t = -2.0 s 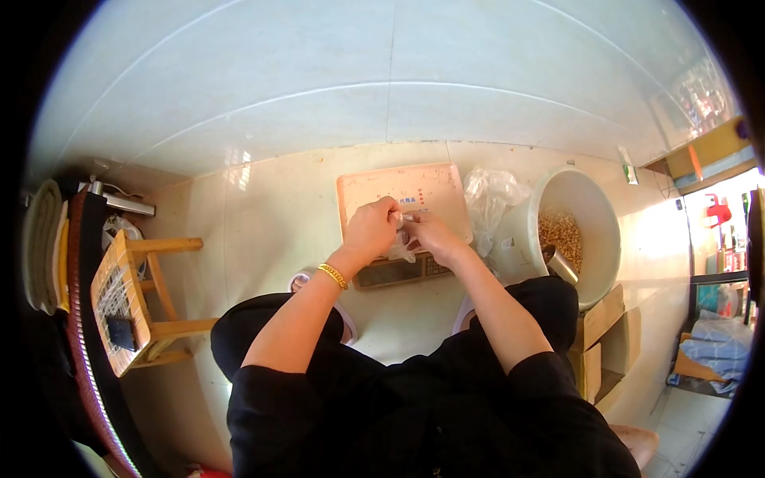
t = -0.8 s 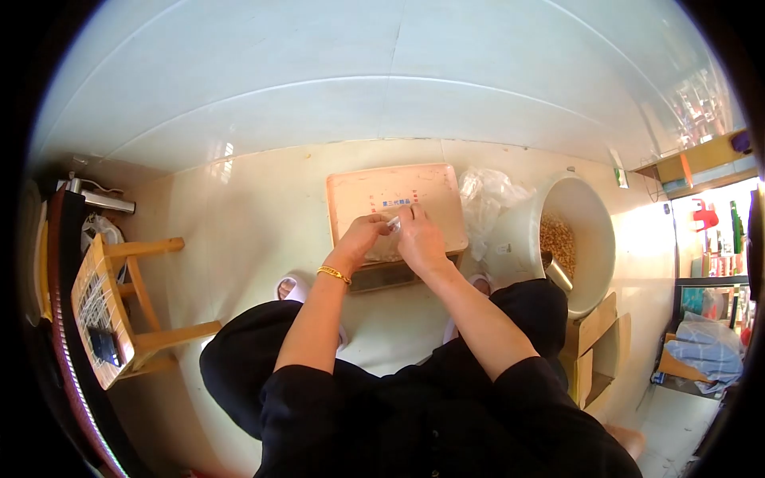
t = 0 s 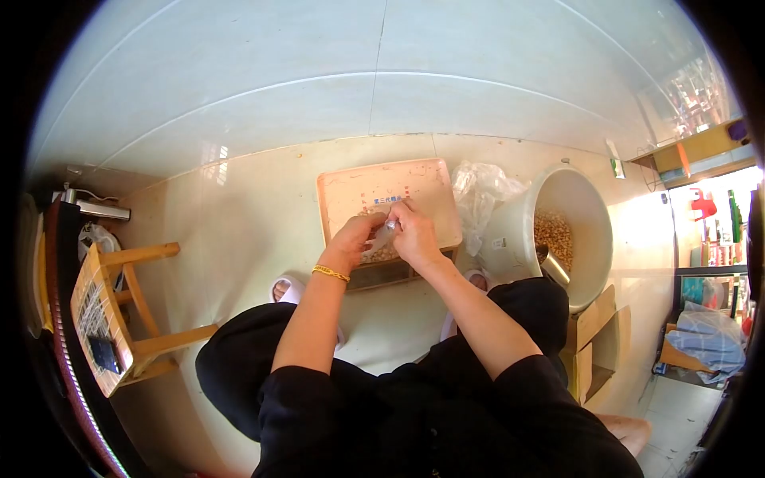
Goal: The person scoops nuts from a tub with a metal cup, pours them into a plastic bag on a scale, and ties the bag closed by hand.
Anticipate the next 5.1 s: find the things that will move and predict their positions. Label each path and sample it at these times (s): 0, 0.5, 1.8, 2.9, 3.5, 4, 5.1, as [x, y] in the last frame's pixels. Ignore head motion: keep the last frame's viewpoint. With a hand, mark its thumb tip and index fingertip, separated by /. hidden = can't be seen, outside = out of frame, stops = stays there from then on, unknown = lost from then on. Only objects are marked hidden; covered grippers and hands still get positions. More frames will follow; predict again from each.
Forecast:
left hand: [382, 213]/[387, 219] [363, 208]/[365, 213] [347, 203]/[349, 209] [401, 210]/[396, 207] [390, 228]/[386, 222] [387, 225]/[385, 227] [374, 225]/[377, 222]
right hand: [399, 224]/[394, 217] [403, 213]/[404, 210] [396, 238]/[404, 237] [395, 220]/[391, 223] [400, 220]/[403, 221] [400, 231]/[394, 220] [399, 242]/[399, 236]

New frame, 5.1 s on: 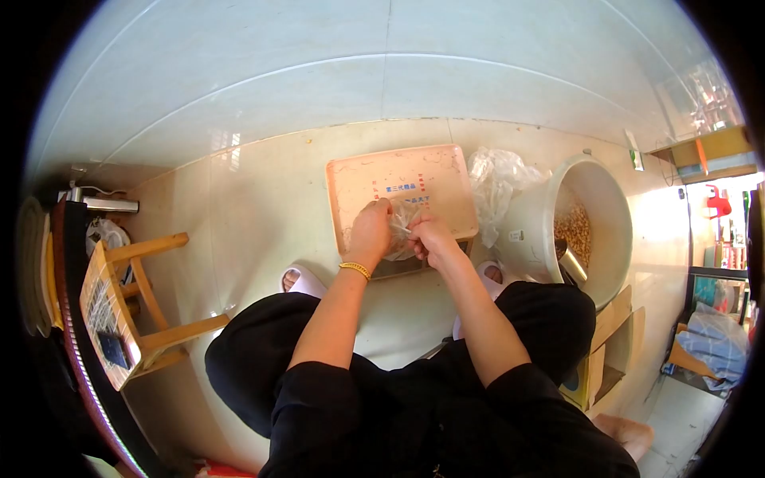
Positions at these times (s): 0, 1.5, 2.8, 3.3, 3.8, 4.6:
knotted clear plastic bag of nuts: [400, 232] [659, 249] hidden hidden hidden hidden
left hand: [386, 216]/[388, 212] [313, 341]/[302, 316] [356, 347]/[355, 324] [379, 269]/[381, 248] [415, 265]/[418, 242] [398, 268]/[400, 247]
right hand: [412, 235]/[411, 228] [700, 274]/[712, 244] [576, 347]/[577, 346] [580, 344]/[580, 344] [599, 331]/[599, 326] [555, 304]/[553, 293]

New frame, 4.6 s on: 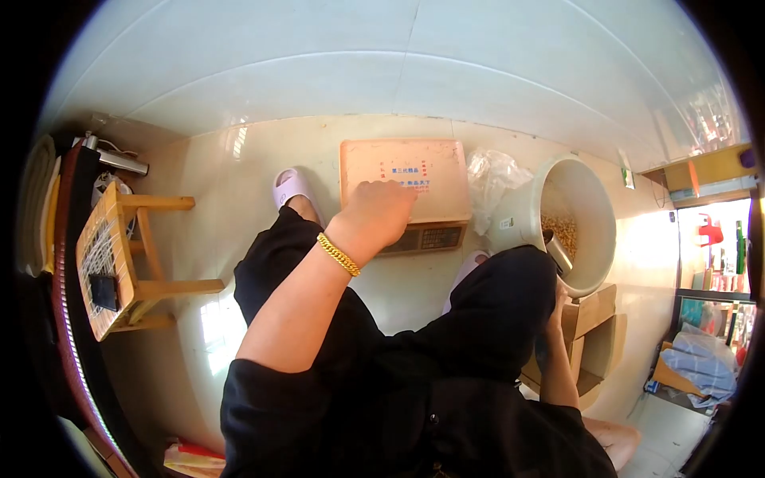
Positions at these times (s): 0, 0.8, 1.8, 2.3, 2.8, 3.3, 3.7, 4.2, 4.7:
open clear plastic bag: hidden hidden hidden hidden hidden hidden [500, 189] [454, 178] [411, 159]
left hand: [403, 215]/[406, 199] [401, 222]/[398, 207] [401, 228]/[405, 207] [411, 236]/[415, 215] [403, 230]/[406, 211] [400, 235]/[404, 215] [403, 237]/[407, 215] [439, 169]/[442, 177] [395, 154]/[398, 173]
right hand: [541, 281]/[539, 271] [511, 291]/[514, 283] [508, 295]/[514, 285] [492, 279]/[496, 262] [478, 244]/[479, 228] [483, 230]/[482, 221] [501, 216]/[500, 201] [520, 117]/[501, 101] [431, 160]/[433, 156]

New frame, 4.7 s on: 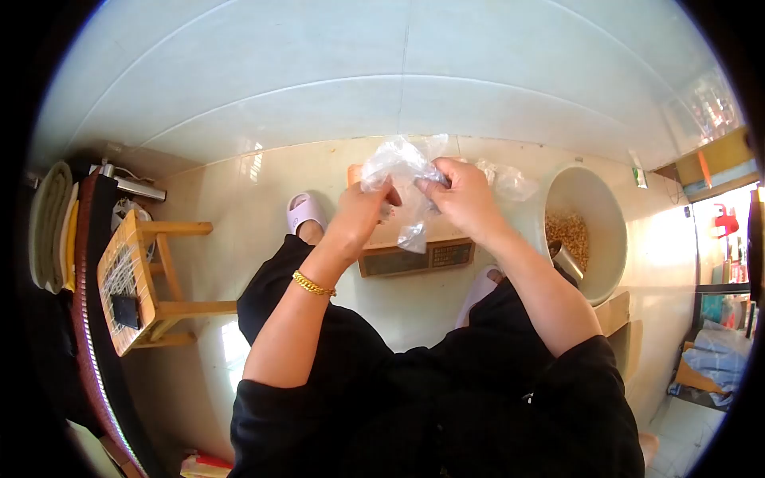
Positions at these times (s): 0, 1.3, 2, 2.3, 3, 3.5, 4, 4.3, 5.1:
open clear plastic bag: [404, 185] [416, 150] [434, 175] [418, 164] [392, 169] [405, 176] [405, 174] [405, 177] [433, 190]
left hand: [387, 182]/[393, 200] [342, 170]/[344, 158] [319, 153]/[331, 153] [350, 163]/[346, 132] [405, 190]/[394, 135] [393, 192]/[380, 138] [400, 186]/[387, 137] [388, 182]/[374, 139] [400, 184]/[387, 141]
right hand: [422, 186]/[425, 180] [494, 155]/[483, 128] [517, 147]/[513, 136] [483, 157]/[476, 148] [423, 202]/[410, 177] [429, 216]/[425, 190] [411, 198]/[425, 222] [423, 201]/[433, 195] [534, 153]/[533, 144]

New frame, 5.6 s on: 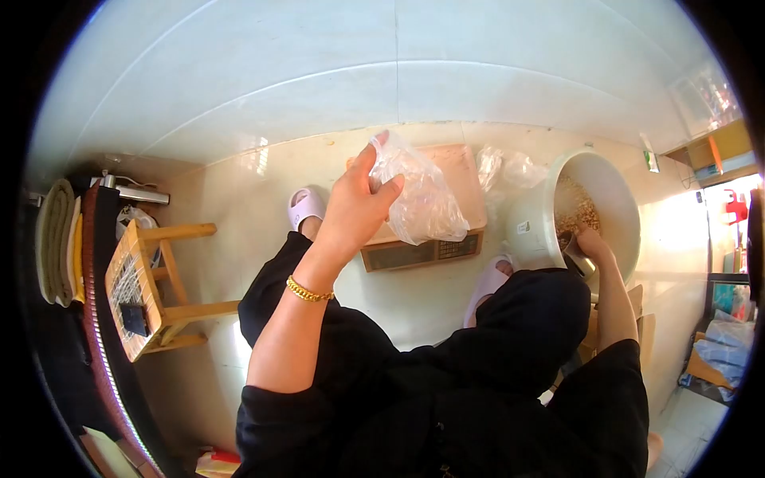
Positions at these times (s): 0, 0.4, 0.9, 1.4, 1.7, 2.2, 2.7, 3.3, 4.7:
open clear plastic bag: [420, 195] [429, 193] [426, 192] [427, 193] [426, 194] [421, 195] [429, 190] [449, 200] [430, 212]
metal cup with handle: [576, 255] [568, 257] [567, 248] [570, 242] [573, 241] [576, 240] [578, 220] [562, 229] [610, 219]
left hand: [400, 181]/[383, 141] [405, 179]/[387, 144] [404, 177]/[389, 145] [408, 176]/[392, 144] [406, 175]/[391, 145] [407, 176]/[394, 144] [412, 177]/[399, 145] [436, 182]/[423, 151] [415, 175]/[403, 151]
right hand: [575, 231]/[576, 222] [552, 240]/[555, 226] [560, 261]/[571, 226] [558, 257]/[564, 259] [567, 247]/[576, 253] [579, 231]/[585, 239] [569, 235]/[580, 234] [552, 234]/[561, 240] [625, 244]/[614, 258]

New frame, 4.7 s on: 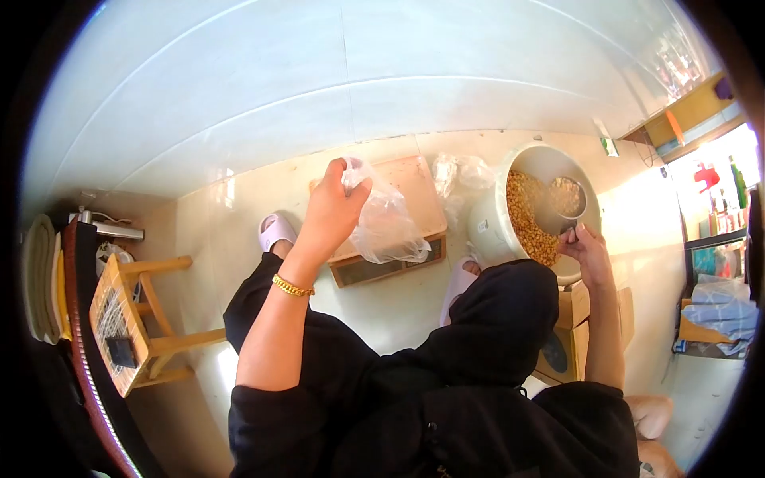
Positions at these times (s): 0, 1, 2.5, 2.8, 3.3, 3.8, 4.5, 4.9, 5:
open clear plastic bag: [384, 217] [295, 208] [357, 215] [361, 218] [363, 220] [370, 221] [373, 207] [383, 201] [384, 198]
metal cup with handle: [563, 203] [368, 194] [401, 181] [399, 179] [385, 183] [399, 187] [521, 185] [528, 217] [527, 207]
left hand: [366, 185]/[355, 166] [346, 186]/[345, 162] [370, 195]/[372, 204] [370, 199]/[371, 206] [372, 201]/[373, 207] [373, 196]/[375, 207] [358, 187]/[358, 192] [369, 186]/[368, 191] [370, 186]/[368, 193]
right hand: [580, 222]/[571, 238] [354, 218]/[358, 233] [393, 209]/[397, 209] [397, 209]/[402, 209] [388, 219]/[388, 219] [415, 197]/[423, 194] [532, 185]/[539, 198] [525, 208]/[532, 214] [526, 205]/[533, 205]

